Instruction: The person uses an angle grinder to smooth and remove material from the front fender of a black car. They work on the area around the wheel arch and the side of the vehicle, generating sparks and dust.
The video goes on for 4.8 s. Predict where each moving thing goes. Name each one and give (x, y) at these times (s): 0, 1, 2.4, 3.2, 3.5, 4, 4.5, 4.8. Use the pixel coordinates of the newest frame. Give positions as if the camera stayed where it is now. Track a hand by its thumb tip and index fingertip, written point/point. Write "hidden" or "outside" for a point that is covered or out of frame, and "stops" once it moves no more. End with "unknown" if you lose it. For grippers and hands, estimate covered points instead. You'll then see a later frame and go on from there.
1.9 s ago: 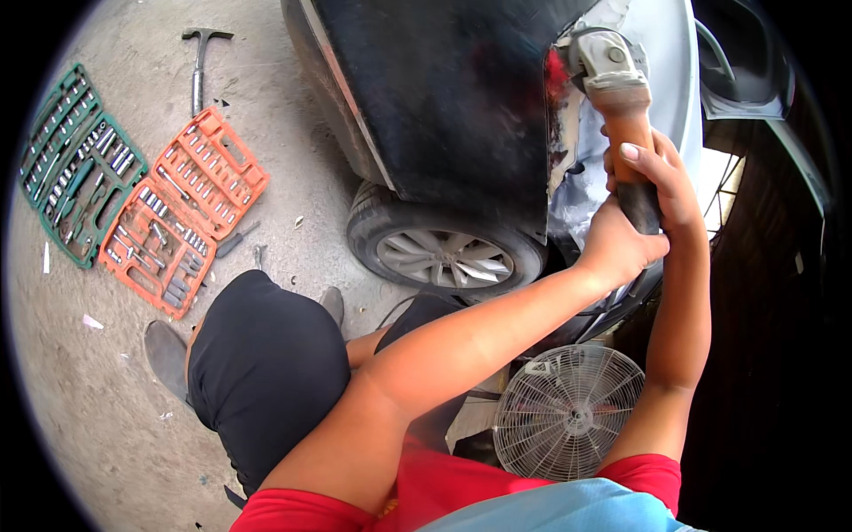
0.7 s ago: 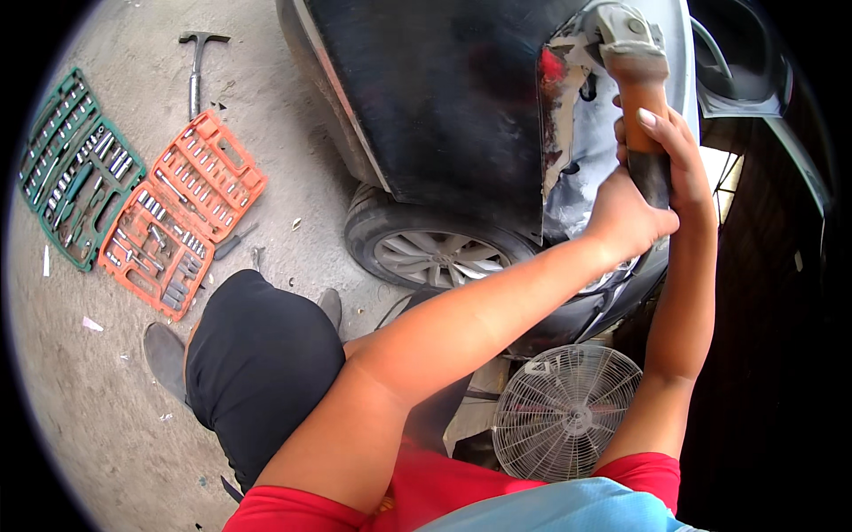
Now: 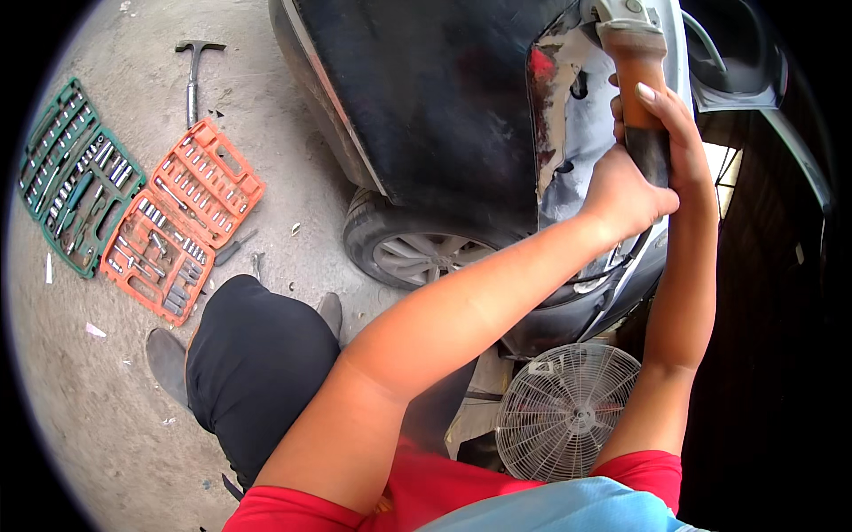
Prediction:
orange angle grinder: (639, 77) (658, 58) (580, 154) (607, 156) (614, 146) (591, 150) (609, 161) (606, 161)
left hand: (669, 200)/(654, 175) (680, 184)/(663, 157) (597, 254)/(589, 226) (625, 258)/(604, 218) (623, 247)/(608, 215) (623, 257)/(607, 222) (628, 263)/(613, 230) (628, 258)/(612, 221)
right hand: (642, 89)/(620, 87) (661, 64)/(634, 64) (566, 185)/(565, 167) (591, 180)/(588, 159) (593, 163)/(592, 146) (575, 180)/(578, 161) (587, 183)/(591, 170) (587, 182)/(590, 166)

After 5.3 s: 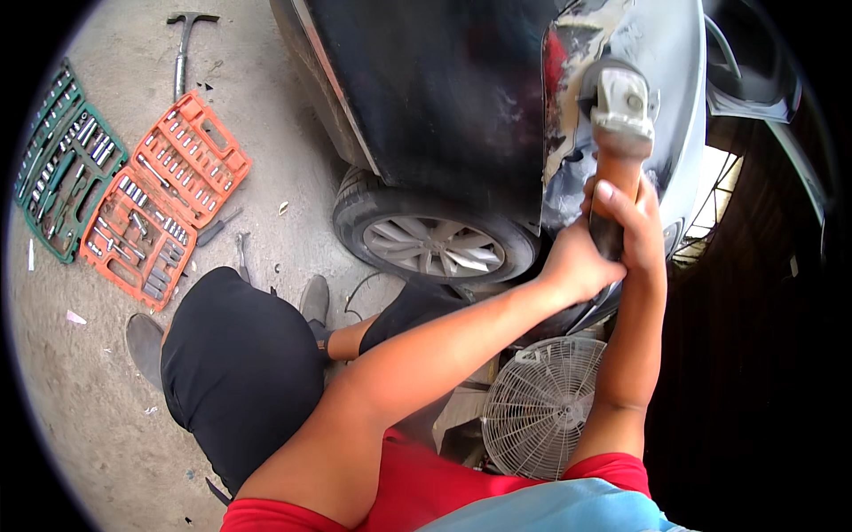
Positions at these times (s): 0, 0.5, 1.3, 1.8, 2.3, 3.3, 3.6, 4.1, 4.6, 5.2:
orange angle grinder: (619, 162) (624, 148) (625, 125) (598, 127) (592, 135) (600, 184) (567, 281) (452, 276) (428, 269) (439, 269)
left hand: (626, 266)/(604, 225) (629, 250)/(610, 215) (627, 238)/(609, 197) (607, 240)/(601, 212) (594, 246)/(589, 221) (571, 275)/(570, 251) (501, 323)/(498, 279) (400, 337)/(383, 291) (367, 344)/(346, 302) (392, 334)/(379, 294)
right hand: (603, 187)/(598, 166) (606, 166)/(600, 151) (611, 145)/(604, 135) (589, 155)/(584, 136) (585, 159)/(579, 145) (592, 204)/(588, 183) (562, 300)/(563, 268) (455, 336)/(449, 308) (460, 341)/(445, 307) (455, 314)/(448, 294)

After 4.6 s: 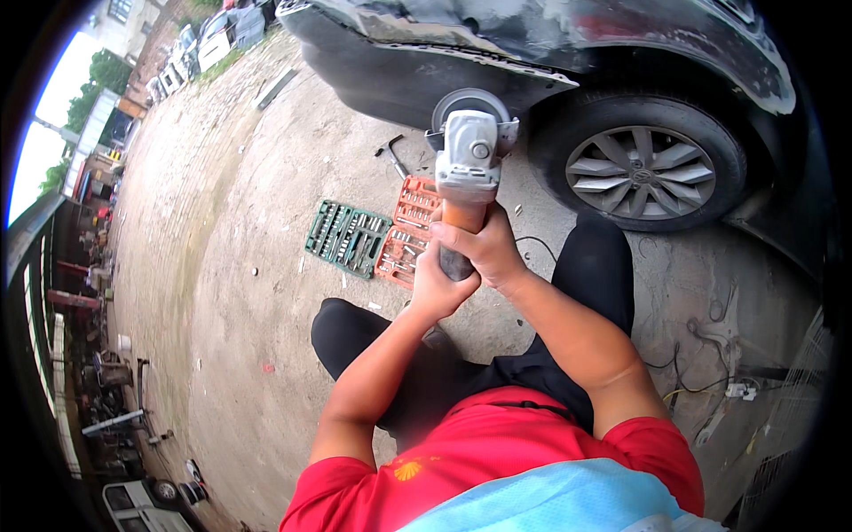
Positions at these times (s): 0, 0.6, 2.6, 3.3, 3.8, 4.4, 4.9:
orange angle grinder: (465, 193) (504, 189) (554, 216) (672, 171) (682, 113) (628, 98) (619, 85)
black car bumper cover: (397, 82) (397, 82) (397, 82) (397, 82) (459, 106) (444, 123) (442, 124)
left hand: (482, 269)/(461, 241) (512, 261)/(494, 230) (537, 291)/(520, 248) (639, 256)/(629, 194) (477, 131)/(513, 118) (471, 152)/(503, 133) (474, 152)/(505, 132)
right hand: (437, 227)/(442, 210) (474, 214)/(482, 203) (504, 255)/(525, 215) (626, 194)/(639, 167) (667, 152)/(680, 112) (640, 142)/(648, 101) (642, 116)/(638, 73)

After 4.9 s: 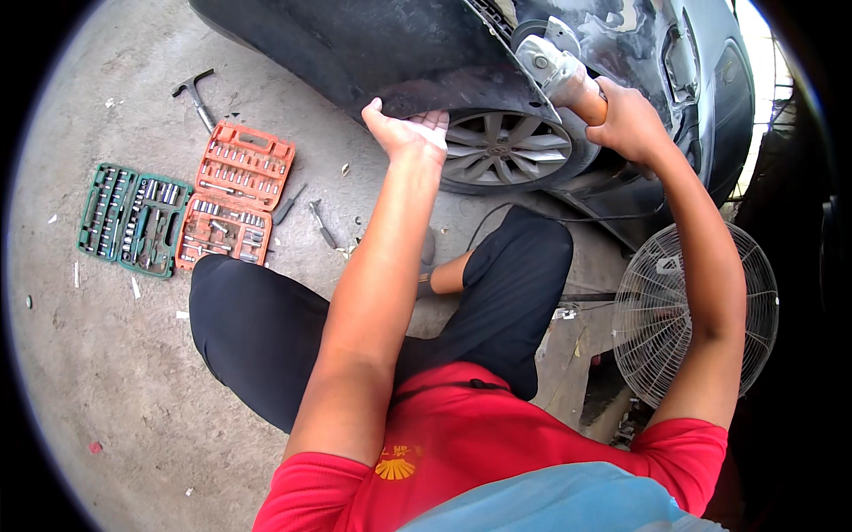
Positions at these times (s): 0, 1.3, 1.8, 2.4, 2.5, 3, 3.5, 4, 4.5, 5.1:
orange angle grinder: (580, 96) (590, 91) (581, 80) (588, 89) (587, 93) (583, 86) (606, 120) (551, 146) (484, 129) (449, 108)
black car bumper cover: (373, 51) (373, 62) (355, 62) (349, 59) (350, 58) (345, 59) (351, 54) (370, 25) (376, 19) (371, 16)
left hand: (372, 96)/(408, 82) (375, 98)/(409, 85) (377, 101)/(411, 84) (378, 102)/(410, 85) (378, 102)/(411, 85) (378, 101)/(411, 84) (373, 103)/(406, 85) (349, 115)/(386, 100) (342, 105)/(379, 103) (336, 108)/(380, 123)
right hand: (595, 127)/(599, 96) (605, 123)/(614, 93) (602, 112)/(612, 81) (604, 123)/(615, 93) (602, 127)/(614, 97) (596, 121)/(607, 93) (602, 158)/(614, 138) (529, 171)/(525, 157) (458, 160)/(464, 137) (417, 133)/(432, 109)

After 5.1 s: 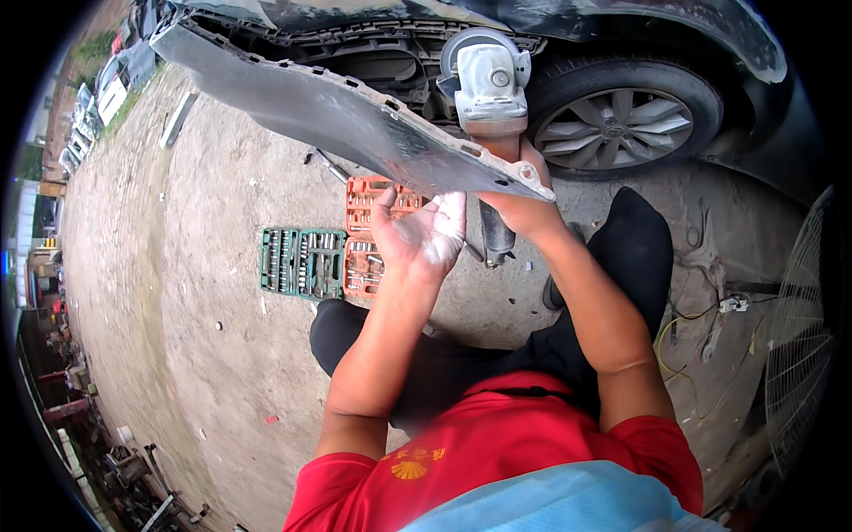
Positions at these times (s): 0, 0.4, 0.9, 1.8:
right hand: (466, 180)/(479, 144) (456, 174)/(476, 141) (451, 165)/(474, 133) (464, 168)/(481, 140)

